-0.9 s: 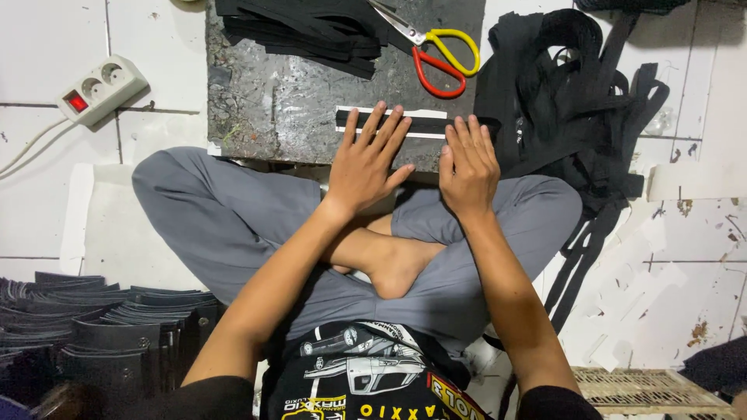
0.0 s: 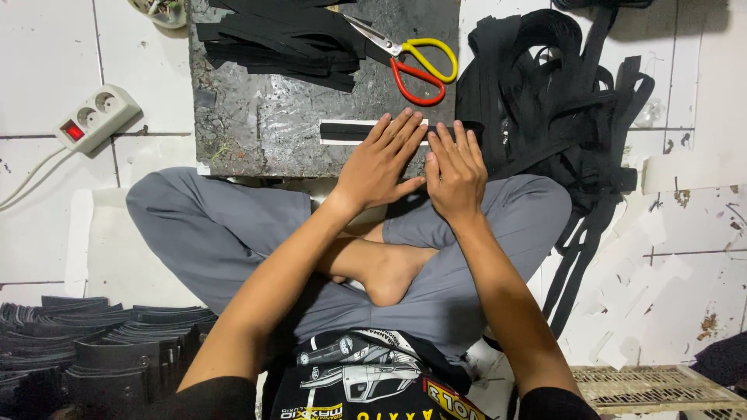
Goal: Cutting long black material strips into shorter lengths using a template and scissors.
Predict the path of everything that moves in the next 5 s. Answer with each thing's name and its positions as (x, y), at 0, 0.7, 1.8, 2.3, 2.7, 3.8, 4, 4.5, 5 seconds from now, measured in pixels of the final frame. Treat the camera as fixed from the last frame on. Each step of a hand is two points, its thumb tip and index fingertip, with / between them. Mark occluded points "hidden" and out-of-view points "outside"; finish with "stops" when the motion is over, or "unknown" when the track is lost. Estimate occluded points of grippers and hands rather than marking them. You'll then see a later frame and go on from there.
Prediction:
scissors with red and yellow handles: (404, 58) (404, 58) (404, 58) (398, 54) (443, 84) (432, 203) (430, 196) (424, 195) (362, 186)
long black material strip: (427, 133) (404, 133) (427, 130) (430, 131) (431, 128) (438, 130) (438, 132) (436, 130) (372, 108)
left hand: (423, 179)/(423, 122) (392, 183)/(381, 125) (422, 178)/(420, 124) (421, 178)/(419, 125) (421, 177)/(419, 125) (409, 168)/(417, 126) (409, 170)/(417, 127) (410, 165)/(414, 121) (339, 109)/(333, 117)
right hand: (431, 153)/(432, 134) (428, 153)/(429, 134) (436, 148)/(432, 131) (419, 76)/(413, 44) (434, 110)/(441, 70) (417, 196)/(416, 208) (416, 191)/(416, 203) (410, 192)/(418, 206) (346, 189)/(352, 196)

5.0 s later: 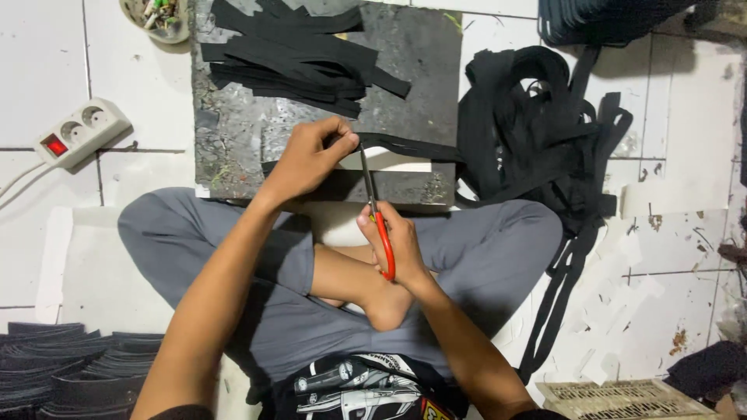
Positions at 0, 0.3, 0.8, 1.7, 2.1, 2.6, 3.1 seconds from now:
scissors with red and yellow handles: (375, 212) (344, 206) (336, 195) (335, 195) (333, 198) (373, 90) (366, 87)
long black material strip: (406, 146) (364, 137) (348, 135) (354, 140) (351, 142) (351, 142) (384, 151)
short cut black strip: hidden hidden hidden hidden (289, 158) (245, 124) (274, 128)
left hand: (355, 137)/(346, 143) (321, 146)/(316, 147) (315, 150)/(316, 152) (317, 154)/(318, 155) (315, 152)/(316, 153) (323, 115)/(314, 112) (354, 188)/(354, 153)
right hand: (360, 216)/(363, 221) (332, 207)/(329, 210) (322, 192)/(323, 203) (322, 188)/(332, 212) (319, 195)/(327, 214) (383, 109)/(375, 71) (374, 179)/(368, 152)

